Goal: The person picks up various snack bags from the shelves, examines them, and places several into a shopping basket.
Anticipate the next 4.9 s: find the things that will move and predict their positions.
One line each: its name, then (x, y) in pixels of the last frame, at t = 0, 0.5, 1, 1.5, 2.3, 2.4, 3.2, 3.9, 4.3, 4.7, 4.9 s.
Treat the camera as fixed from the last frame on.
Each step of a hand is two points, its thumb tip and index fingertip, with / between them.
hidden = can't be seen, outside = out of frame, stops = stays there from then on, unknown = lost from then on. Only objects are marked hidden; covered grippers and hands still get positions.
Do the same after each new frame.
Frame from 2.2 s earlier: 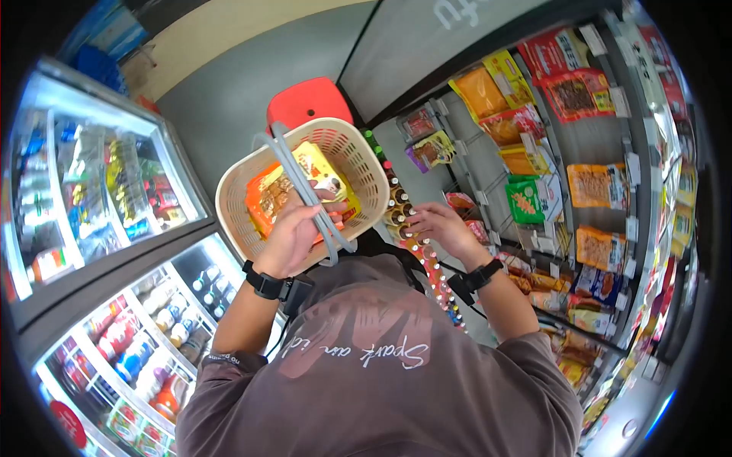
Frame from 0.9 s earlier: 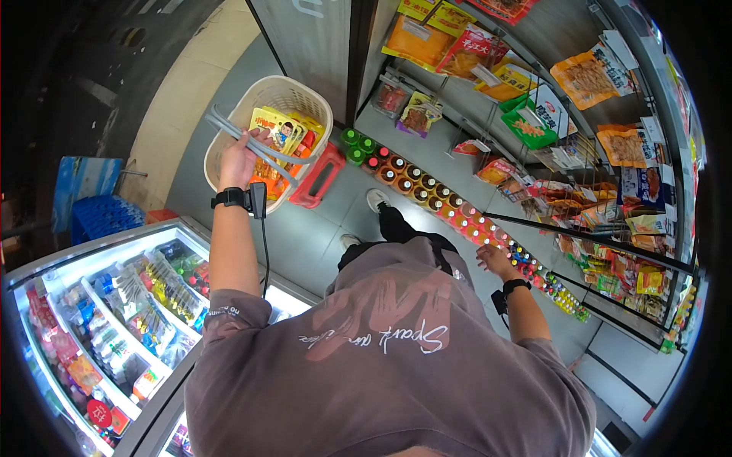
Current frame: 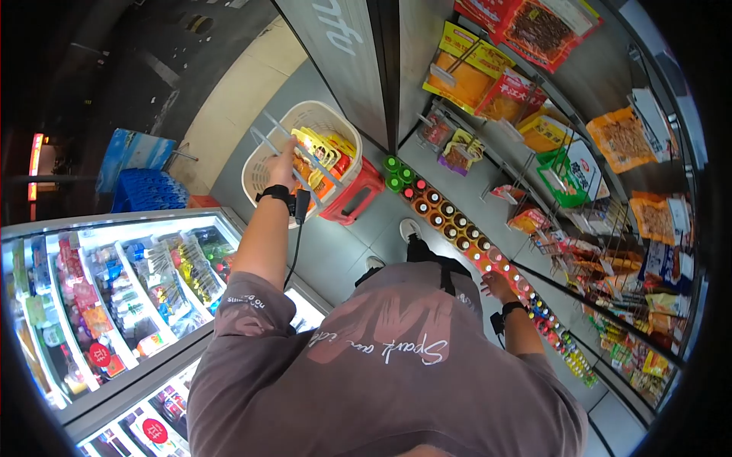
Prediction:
yellow-orange cartoon snack bag: (311, 160) (311, 160) (311, 160) (311, 160) (299, 158) (300, 159) (301, 238) (438, 337) (389, 320) (357, 307) (376, 279)
yellow-orange cartoon snack bag: hidden hidden hidden hidden hidden hidden hidden hidden (331, 307) (307, 304) (318, 296)
left hand: (294, 138)/(295, 147) (343, 116)/(304, 125) (311, 135)/(286, 145) (262, 199)/(249, 202) (317, 150)/(324, 141) (310, 149)/(314, 142) (258, 226)/(254, 223) (407, 318)/(390, 293) (342, 319)/(361, 297) (317, 310)/(328, 294) (308, 296)/(314, 282)
right hand: (484, 279)/(482, 279) (495, 276)/(493, 277) (503, 278)/(501, 279) (497, 265)/(495, 265) (485, 316)/(486, 315) (481, 307)/(482, 307) (486, 279)/(488, 269) (464, 339)/(462, 314) (416, 323)/(411, 301) (381, 305)/(381, 295) (398, 281)/(396, 274)

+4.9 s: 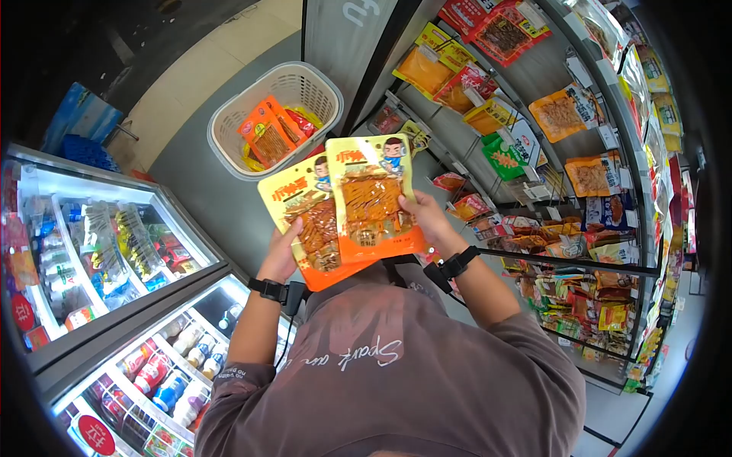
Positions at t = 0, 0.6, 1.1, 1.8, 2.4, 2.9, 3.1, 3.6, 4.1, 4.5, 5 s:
yellow-orange cartoon snack bag: (374, 198) (382, 150) (385, 134) (381, 122) (393, 105) (403, 92) stops
yellow-orange cartoon snack bag: (309, 223) (279, 219) (295, 208) (320, 192) (317, 192) (319, 188) (321, 187) (327, 193) (377, 161) (386, 139) (384, 129)
left hand: (300, 220)/(303, 209) (259, 227)/(253, 224) unknown
right hand: (398, 197)/(391, 196) (392, 153)/(395, 155) (396, 140)/(395, 141) (391, 129)/(389, 129) (403, 112)/(401, 111) (401, 123)/(399, 121) (381, 140)/(375, 143) (355, 186)/(354, 175) (391, 159)/(390, 152) (392, 143)/(392, 141) (393, 132)/(393, 130)

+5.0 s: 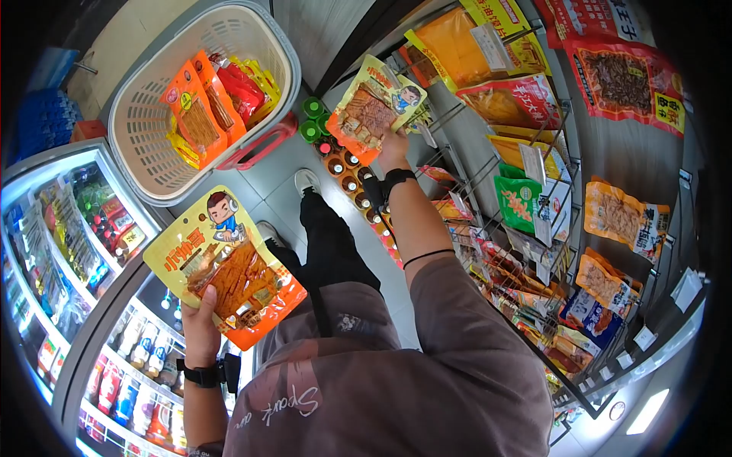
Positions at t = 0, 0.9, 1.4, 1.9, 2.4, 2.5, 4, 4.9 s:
yellow-orange cartoon snack bag: (374, 110) (381, 94) (415, 64) (415, 64) (415, 64) (415, 64) hidden hidden
yellow-orange cartoon snack bag: (224, 268) (226, 256) (228, 247) (264, 243) (374, 120) (377, 113) (417, 64) (417, 64)
left hand: (210, 288)/(208, 269) (213, 278)/(210, 263) (221, 277)/(220, 262) (249, 264)/(248, 239) (235, 285)/(239, 271) (235, 285)/(239, 271) (241, 273)/(244, 262) (233, 376)/(230, 363)
right hand: (384, 123)/(386, 119) (392, 105)/(394, 103) (394, 111)/(391, 108) (304, 237)/(295, 214) (376, 132)/(386, 125) (380, 127)/(390, 119) (349, 138)/(346, 140) (195, 115)/(213, 96)

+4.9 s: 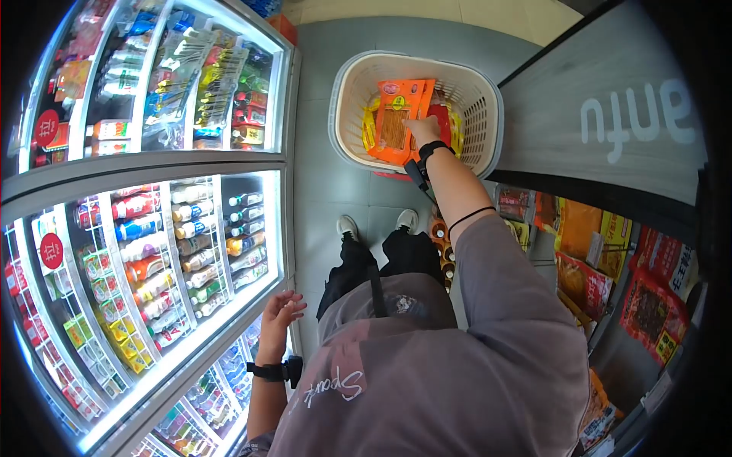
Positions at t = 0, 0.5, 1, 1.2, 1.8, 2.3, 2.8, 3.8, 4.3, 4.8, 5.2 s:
orange spicy strip snack bag: (396, 121) (389, 120) (393, 119) (391, 107) (324, 307) (405, 329) (483, 286) (500, 269) (532, 256) (539, 258) (539, 258)
orange spicy strip snack bag: (422, 105) (404, 102) (412, 101) (419, 86) (395, 268) (363, 284) (370, 260) (383, 258) (381, 255) (402, 263) (454, 269)
left hand: (291, 303)/(293, 294) (292, 302)/(295, 292) (287, 298)/(290, 288) (279, 280)/(282, 268) (321, 282)/(340, 261) (366, 301)/(379, 284) (361, 272)/(364, 261) (373, 269)/(374, 261) (370, 267)/(370, 258) (391, 275)/(394, 266) (389, 283)/(396, 268)
right hand: (406, 123)/(425, 121) (391, 121)/(406, 112) (402, 122)/(407, 116) (409, 115)/(416, 107) (366, 310)/(377, 289) (419, 320)/(431, 310) (475, 288)/(481, 285) (490, 273)/(496, 270) (526, 266)/(531, 265) (437, 273)/(439, 258) (459, 280)/(468, 271)

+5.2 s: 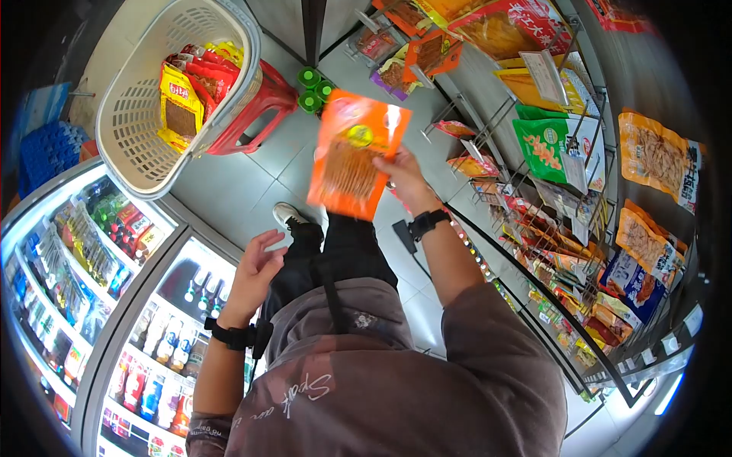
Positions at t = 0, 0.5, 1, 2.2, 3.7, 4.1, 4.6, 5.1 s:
orange spicy strip snack bag: (357, 157) (402, 106) (390, 100) (439, 59) stops
bright yellow snack bag with red label: (180, 110) (180, 110) (180, 110) (180, 110) (46, 282) (288, 359) (383, 289) (448, 170)
bright yellow snack bag with red label: hidden hidden hidden hidden hidden (133, 310) (292, 301) (297, 278)
left hand: (279, 256)/(276, 232) (273, 270)/(275, 250) (272, 269)/(275, 252) (268, 263)/(269, 248) (118, 337)/(91, 310) (242, 371)/(239, 337) (309, 316)/(306, 291) (292, 293)/(284, 277)
right hand: (374, 161)/(374, 142) (411, 118)/(416, 108) (410, 105)/(415, 98) (421, 105)/(425, 102) unknown

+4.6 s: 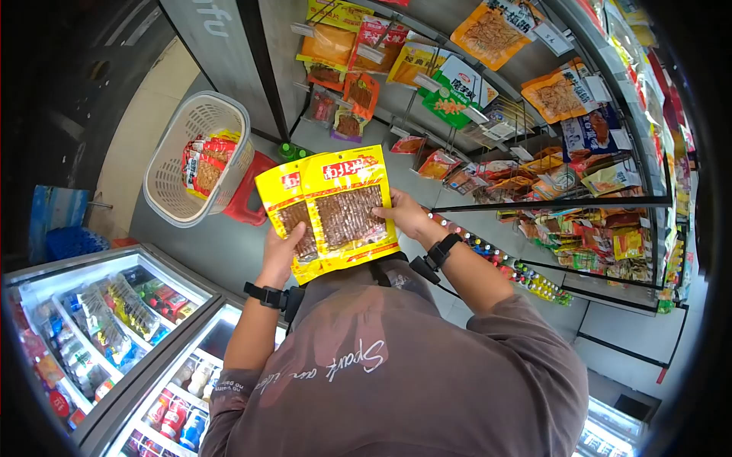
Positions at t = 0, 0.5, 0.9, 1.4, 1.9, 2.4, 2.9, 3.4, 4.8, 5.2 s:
bright yellow snack bag with red label: (352, 208) (400, 159) (398, 157) (394, 150) (398, 148) (392, 145) (396, 128) (399, 93) stops
bright yellow snack bag with red label: (292, 221) (300, 234) (305, 238) (309, 238) (312, 240) (313, 243) (312, 243) (322, 240) (389, 149) (396, 123)
left hand: (304, 226)/(299, 215) (298, 240)/(291, 236) (303, 246)/(295, 243) (309, 246)/(300, 243) (312, 248)/(303, 245) (313, 250)/(304, 247) (312, 250)/(304, 248) (321, 248)/(313, 245) (325, 250)/(323, 247) (324, 259)/(321, 253)
right hand: (371, 210)/(369, 199) (408, 166)/(409, 162) (407, 167)/(409, 161) (404, 163)/(405, 157) (409, 165)/(410, 160) (403, 161)/(404, 154) (406, 142)/(408, 137) (397, 166)/(393, 166) (406, 145)/(406, 142) (414, 124)/(411, 123)

